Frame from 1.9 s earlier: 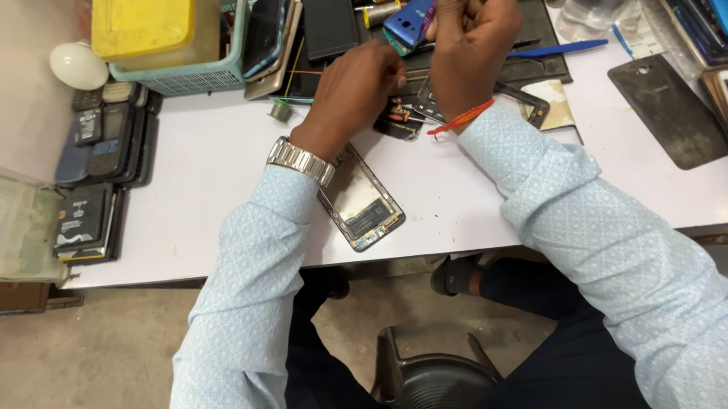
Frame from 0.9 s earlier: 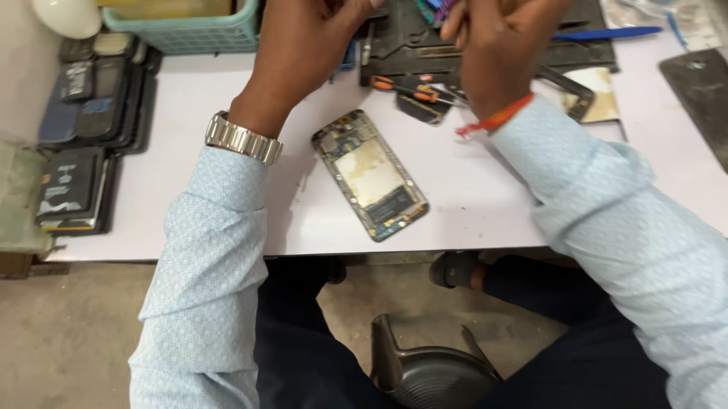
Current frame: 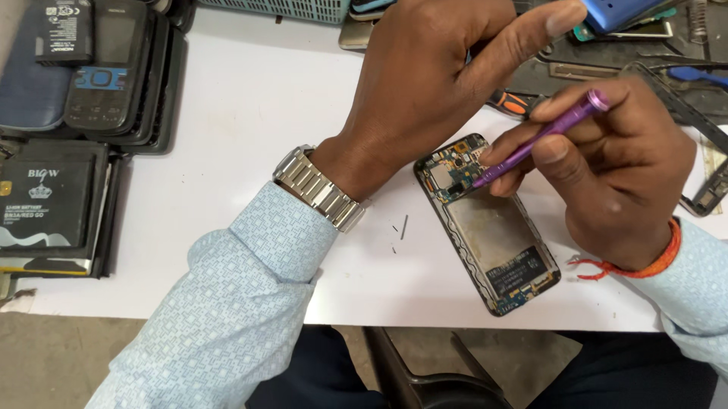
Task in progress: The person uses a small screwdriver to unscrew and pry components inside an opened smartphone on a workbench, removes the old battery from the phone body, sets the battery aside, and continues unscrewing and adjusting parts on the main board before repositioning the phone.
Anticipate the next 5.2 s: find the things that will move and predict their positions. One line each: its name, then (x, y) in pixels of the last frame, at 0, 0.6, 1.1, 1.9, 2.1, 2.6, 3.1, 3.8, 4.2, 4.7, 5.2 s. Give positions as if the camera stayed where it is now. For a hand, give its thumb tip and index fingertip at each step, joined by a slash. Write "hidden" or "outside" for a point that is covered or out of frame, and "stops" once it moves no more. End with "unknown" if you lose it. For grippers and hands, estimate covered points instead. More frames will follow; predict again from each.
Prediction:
purple precision screwdriver: (537, 141) (533, 130) (568, 91) (611, 95) (605, 106) (597, 150) (609, 89) (575, 255) (556, 256) (545, 276) (527, 271)
left hand: (569, 32)/(507, 74) outside/(465, 35) outside/(470, 13) outside/(455, 33) outside/(449, 32) outside/(447, 18) outside/(451, 21) (573, 351)/(484, 321) (553, 356)/(472, 308) (531, 359)/(468, 315) (526, 352)/(460, 304)
right hand: (550, 140)/(549, 113) (542, 125)/(536, 102) (583, 80)/(593, 70) (630, 83)/(640, 66) (621, 98)/(630, 80) (606, 152)/(626, 110) (604, 117)/(595, 113) (564, 337)/(515, 224) (554, 331)/(491, 230) (548, 337)/(482, 243) (541, 326)/(473, 225)

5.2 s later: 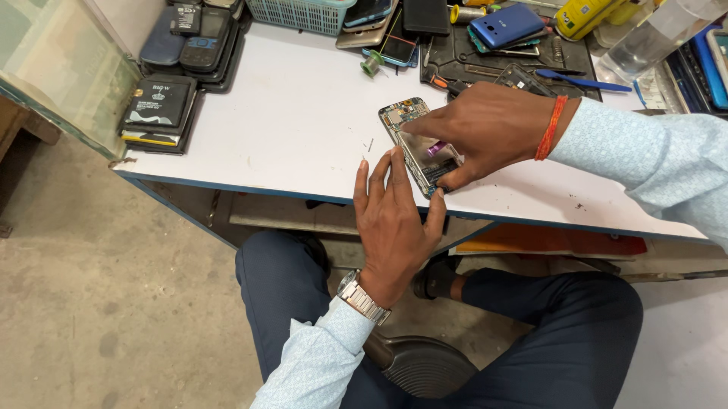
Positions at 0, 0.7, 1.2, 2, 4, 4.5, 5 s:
purple precision screwdriver: (437, 148) (459, 103) (472, 97) (486, 86) (482, 95) stops
silver and black phone battery: (428, 151) (430, 130) (421, 111) (432, 103) stops
left hand: (437, 193)/(394, 149) (436, 192)/(395, 150) (446, 201)/(427, 164) (541, 269)/(548, 241) unknown
right hand: (447, 182)/(407, 124) (447, 140)/(429, 119) (437, 93)/(436, 82) (455, 78)/(450, 78) (453, 87)/(449, 84) stops

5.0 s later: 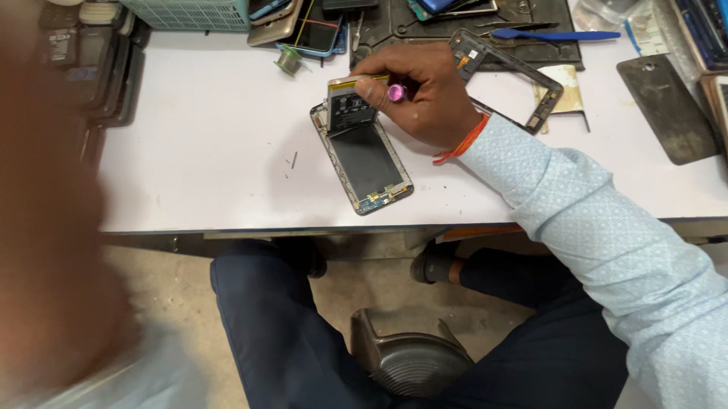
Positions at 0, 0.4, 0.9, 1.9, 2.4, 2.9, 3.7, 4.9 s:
purple precision screwdriver: (397, 93) (400, 85) (400, 67) (410, 61) (432, 161) (415, 140) (444, 103) (464, 133)
silver and black phone battery: (353, 105) (351, 96) (349, 88) (354, 85) (360, 140) (354, 133) (368, 157) (386, 178)
opened smartphone body: (362, 157) (362, 157) (366, 160) (372, 156) (374, 157) (379, 171) (381, 175) (391, 187)
left hand: outside (317, 92)/(311, 70) (329, 118)/(322, 100) (329, 129)/(322, 122) (323, 133)/(322, 122) (334, 155)/(330, 135) (334, 161)/(332, 136) (334, 172)/(332, 153)
right hand: (357, 89)/(358, 82) (358, 76)/(359, 69) (361, 59)/(356, 59) (367, 54)/(366, 57) (393, 159)/(383, 134) (372, 154)/(374, 130) (393, 176)/(391, 161) (409, 188)/(399, 176)

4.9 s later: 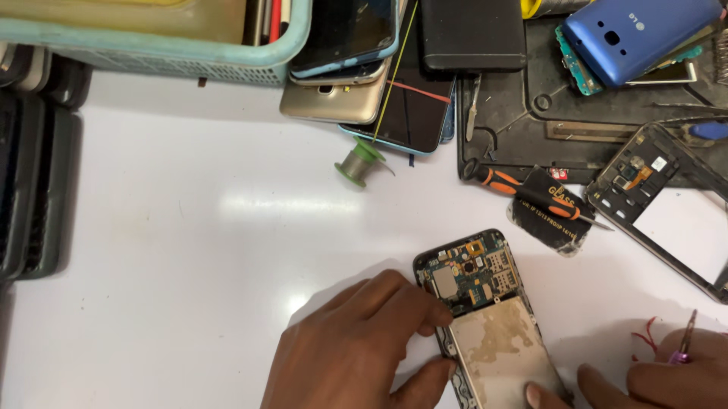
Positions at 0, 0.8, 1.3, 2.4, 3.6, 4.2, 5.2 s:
purple precision screwdriver: (680, 354) (696, 378) (707, 377) (686, 390) outside (513, 282) (489, 262)
silver and black phone battery: (507, 366) (506, 385) (511, 381) (560, 307) (507, 372) (504, 381) (504, 381)
opened smartphone body: (491, 343) (490, 345) (492, 344) (496, 341) (501, 335) stops
left hand: (436, 373)/(428, 329) (441, 378)/(428, 338) (440, 379)/(433, 332) (429, 364)/(418, 330) (430, 349)/(433, 291) (450, 374)/(429, 298) (455, 367)/(423, 297)
right hand: (551, 399)/(542, 387) outside outside (598, 317)/(608, 289) outside/(544, 393) (486, 305)/(457, 272) (477, 296)/(479, 273)

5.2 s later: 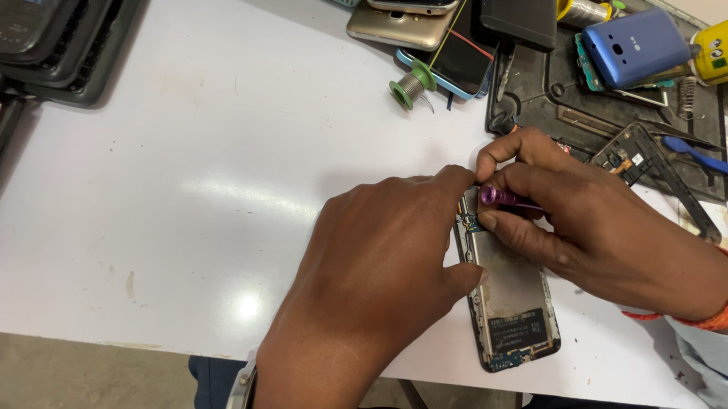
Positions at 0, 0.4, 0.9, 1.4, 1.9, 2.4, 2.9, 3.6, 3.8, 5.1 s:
purple precision screwdriver: (506, 199) (517, 200) (564, 196) outside outside outside outside (726, 231) (714, 235) (671, 278)
silver and black phone battery: (513, 289) (513, 289) (524, 288) (720, 187) (697, 246) outside (713, 243) (311, 189) (302, 195) (301, 197)
left hand: (472, 274)/(451, 209) (475, 282)/(453, 213) (477, 285)/(465, 197) (584, 216)/(562, 156) (614, 238)/(688, 178) outside (685, 307)/(694, 258) (310, 219)/(265, 226) (305, 219)/(272, 214) (512, 209)/(446, 161)
right hand: (493, 224)/(492, 213) (504, 225)/(496, 221) (531, 221)/(534, 214) outside (707, 265)/outside (722, 334)/outside outside (670, 180)/(669, 173) (662, 183)/(656, 181) (622, 224)/(625, 216)

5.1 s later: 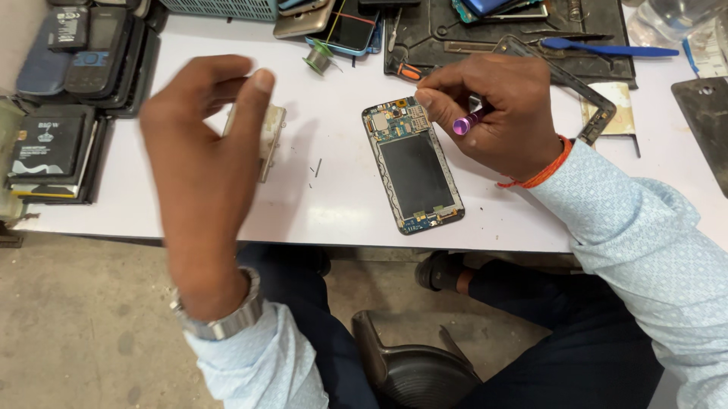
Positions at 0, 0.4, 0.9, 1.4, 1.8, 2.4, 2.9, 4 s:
purple precision screwdriver: (469, 122) (508, 108) (504, 121) (509, 126) (552, 149) (521, 147) (463, 108) (505, 86)
opened smartphone body: (413, 165) (413, 165) (417, 165) (419, 164) (417, 161) (416, 158) (420, 173) (399, 152)
left hand: (268, 74)/(250, 66) (364, 99)/(371, 81) (386, 101)/(385, 84) (387, 123)/(392, 94) (374, 140)/(391, 90) (367, 140)/(383, 84) (358, 122)/(357, 81) (363, 98)/(339, 97)
right hand: (419, 93)/(427, 90) (471, 94)/(445, 85) (476, 116)/(446, 98) (483, 116)/(446, 101) (506, 174)/(448, 129) (473, 158)/(429, 124) (422, 94)/(428, 85) (486, 61)/(490, 79)

